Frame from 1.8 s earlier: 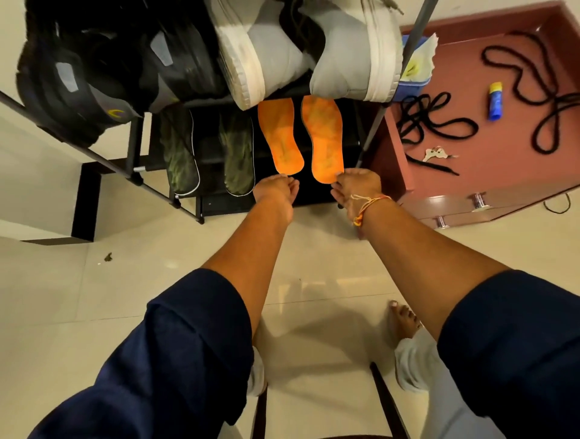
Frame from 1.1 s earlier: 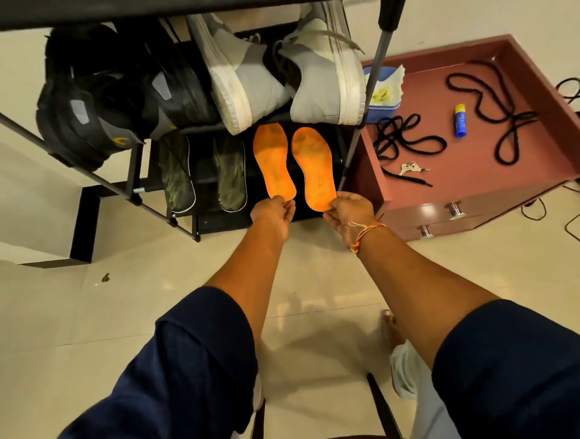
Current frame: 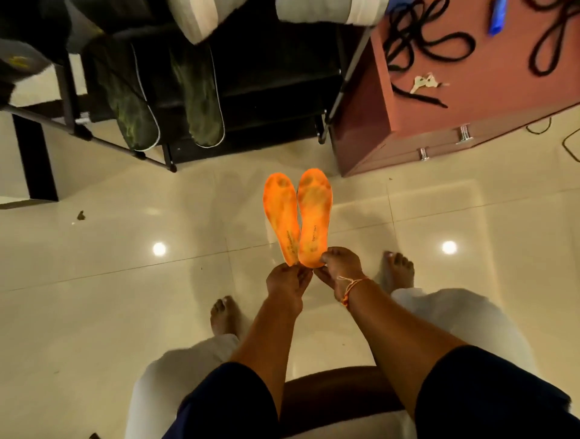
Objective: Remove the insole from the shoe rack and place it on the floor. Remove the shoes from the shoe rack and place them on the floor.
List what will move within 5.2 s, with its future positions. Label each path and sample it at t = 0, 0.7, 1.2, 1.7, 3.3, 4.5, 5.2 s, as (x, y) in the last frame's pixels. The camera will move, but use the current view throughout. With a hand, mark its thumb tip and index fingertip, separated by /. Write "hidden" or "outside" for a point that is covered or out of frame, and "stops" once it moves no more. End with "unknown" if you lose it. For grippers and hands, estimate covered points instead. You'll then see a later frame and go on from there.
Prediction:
orange insole: (283, 217) (299, 243) stops
orange insole: (314, 217) (327, 243) (327, 248) stops
dark green insole: (125, 95) (125, 95) (125, 95) (127, 84) (256, 261) stops
dark green insole: (199, 92) (199, 92) (199, 92) (201, 78) (282, 256) stops
grey and white sneaker: (204, 16) (204, 16) (204, 16) (204, 16) hidden outside outside
grey and white sneaker: (331, 11) (331, 11) (331, 11) (331, 11) hidden outside outside
left hand: (301, 268)/(305, 263) (307, 286)/(307, 284) (268, 231)/(272, 233) (138, 138)/(150, 146) (277, 283)/(254, 278) (228, 54)/outside (222, 48)/outside
right hand: (320, 260)/(315, 253) (333, 282)/(331, 273) (301, 223)/(303, 225) (202, 131)/(215, 139) (287, 265)/(291, 275) (320, 60)/outside (342, 29)/outside

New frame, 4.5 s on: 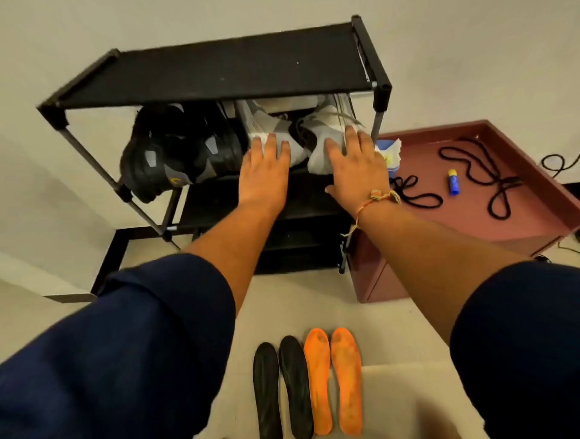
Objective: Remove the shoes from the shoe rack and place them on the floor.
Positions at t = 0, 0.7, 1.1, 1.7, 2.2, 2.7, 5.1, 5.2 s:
orange insole: (348, 380) (348, 380) (348, 380) (348, 380) (348, 380) (348, 380) (344, 421) (338, 417)
dark green insole: (266, 391) (266, 391) (266, 391) (266, 391) (266, 391) (266, 391) outside outside
dark green insole: (295, 386) (295, 386) (295, 386) (295, 386) (295, 386) (295, 386) (311, 426) (310, 425)
grey and white sneaker: (270, 131) (273, 136) (274, 145) (259, 203) (259, 310) (269, 298) (278, 322) (278, 322)
grey and white sneaker: (332, 131) (331, 134) (344, 150) (368, 217) (344, 323) (316, 293) (307, 311) (307, 311)
left hand: (279, 186)/(279, 138) (277, 180)/(267, 134) (290, 189)/(260, 139) (263, 241)/(223, 208) (258, 335)/(230, 326) (271, 311)/(251, 304) (306, 401)/(268, 386) (300, 382)/(267, 374)
right hand: (331, 191)/(334, 141) (342, 175)/(340, 135) (348, 193)/(358, 144) (367, 245)/(409, 195) (357, 320)/(371, 312) (323, 303)/(335, 292) (324, 398)/(338, 376) (305, 375)/(323, 354)

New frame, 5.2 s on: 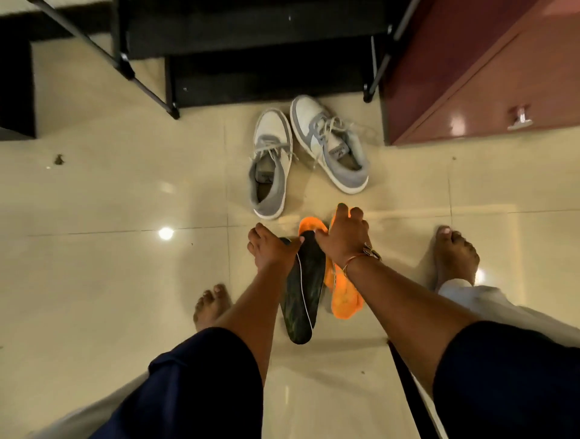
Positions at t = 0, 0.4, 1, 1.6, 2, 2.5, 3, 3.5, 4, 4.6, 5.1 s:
grey and white sneaker: (271, 163) (271, 163) (270, 161) (287, 166) (318, 160) (327, 165) (327, 163) (333, 154) stops
grey and white sneaker: (329, 144) (329, 144) (328, 144) (334, 139) (357, 148) (292, 135) (288, 164) (295, 152) (291, 157) stops
left hand: (302, 237)/(260, 228) (240, 132)/(249, 141) (263, 190)/(252, 198) (281, 199)/(280, 196) (322, 171)/(312, 176) (291, 161)/(288, 158) (281, 185)/(278, 178) (283, 162)/(284, 163) (226, 110)/(235, 129) unknown
right hand: (310, 231)/(335, 207) (303, 100)/(331, 81) (351, 169)/(367, 170) (368, 166)/(368, 170) (378, 177)/(377, 187) (353, 160)/(344, 194) (328, 194)/(338, 193) (344, 178)/(352, 171) (341, 127)/(337, 135) unknown

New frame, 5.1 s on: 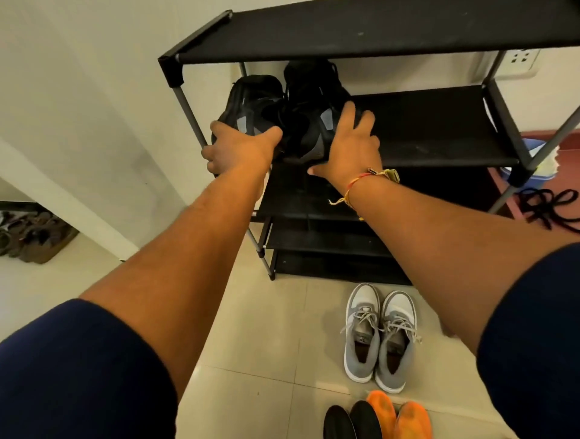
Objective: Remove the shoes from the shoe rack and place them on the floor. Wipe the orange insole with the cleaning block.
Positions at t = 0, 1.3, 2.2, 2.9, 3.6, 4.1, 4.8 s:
black sneaker: (249, 113) (243, 320) (276, 336) (277, 329) stops
black sneaker: (315, 110) (323, 299) (314, 343) (312, 328) stops
yellow cleaning block: (539, 163) (539, 163) (539, 163) (539, 163) (539, 163) (539, 163) (524, 163)
left hand: (274, 129)/(222, 128) (212, 373)/(229, 362) (264, 367)/(261, 369) (377, 372)/(361, 369) outside/(552, 260) (533, 229)/(482, 220) (491, 242)/(452, 244)
right hand: (311, 171)/(347, 105) (342, 369)/(369, 342) (312, 390)/(323, 385) (399, 366)/(403, 371) outside outside (534, 158)/(536, 161)

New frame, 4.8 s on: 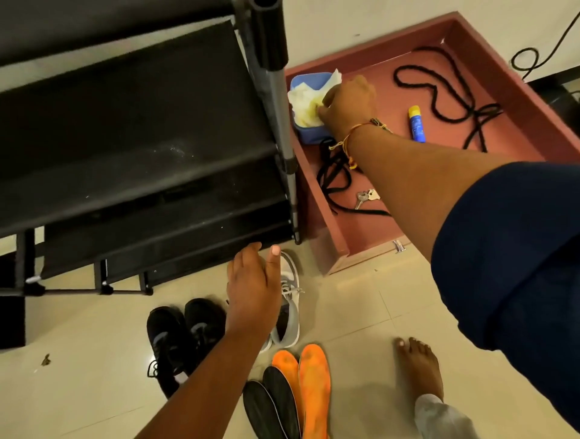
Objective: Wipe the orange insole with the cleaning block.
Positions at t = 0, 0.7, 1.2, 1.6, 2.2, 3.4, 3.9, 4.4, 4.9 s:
orange insole: (314, 395) (314, 395) (314, 395) (314, 395) (314, 386) (236, 434) (219, 360) (219, 353) (195, 347)
yellow cleaning block: (313, 110) (301, 343) outside outside (324, 407) outside (255, 411) outside outside
left hand: (274, 251)/(261, 241) (271, 411)/(258, 367) outside outside (328, 433)/(301, 415) outside (192, 426)/(243, 417) (196, 425)/(240, 398) (172, 425)/(230, 384)
right hand: (319, 103)/(326, 102) (318, 341)/(323, 358) outside outside/(324, 434) (329, 390)/(319, 392) outside (259, 403)/(259, 387) outside/(243, 420) outside

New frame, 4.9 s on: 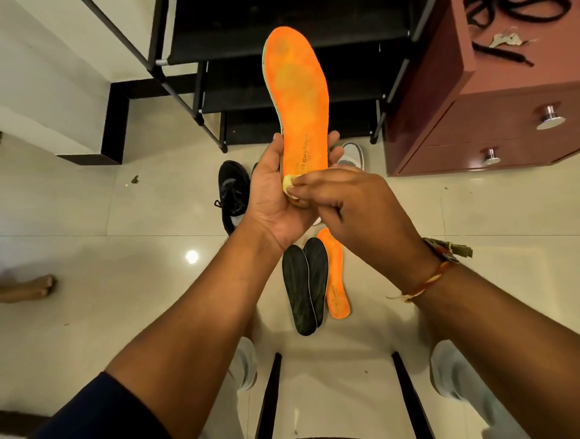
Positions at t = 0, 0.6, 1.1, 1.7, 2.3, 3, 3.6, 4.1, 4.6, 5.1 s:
orange insole: (301, 115) (306, 107) (300, 94) (303, 99) (312, 93) (303, 86) (341, 98) (310, 97) (359, 109) (298, 101)
yellow cleaning block: (291, 186) (299, 184) (290, 185) (292, 185) (305, 179) (304, 176) (328, 151) (296, 185) (354, 136) (294, 200)
left hand: (285, 136)/(329, 142) (290, 138)/(336, 145) (287, 131)/(328, 135) (289, 132)/(332, 136) (295, 137)/(341, 137) (282, 130)/(324, 133) (313, 151)/(354, 151) (289, 139)/(334, 146) (323, 153)/(362, 159) (279, 135)/(323, 140)
right hand: (311, 193)/(292, 186) (328, 187)/(304, 186) (311, 195)/(294, 189) (306, 199)/(293, 190) (335, 187)/(311, 184) (324, 185)/(306, 179) (342, 162)/(327, 154) (319, 193)/(299, 189) (376, 149)/(359, 143) (315, 207)/(297, 204)

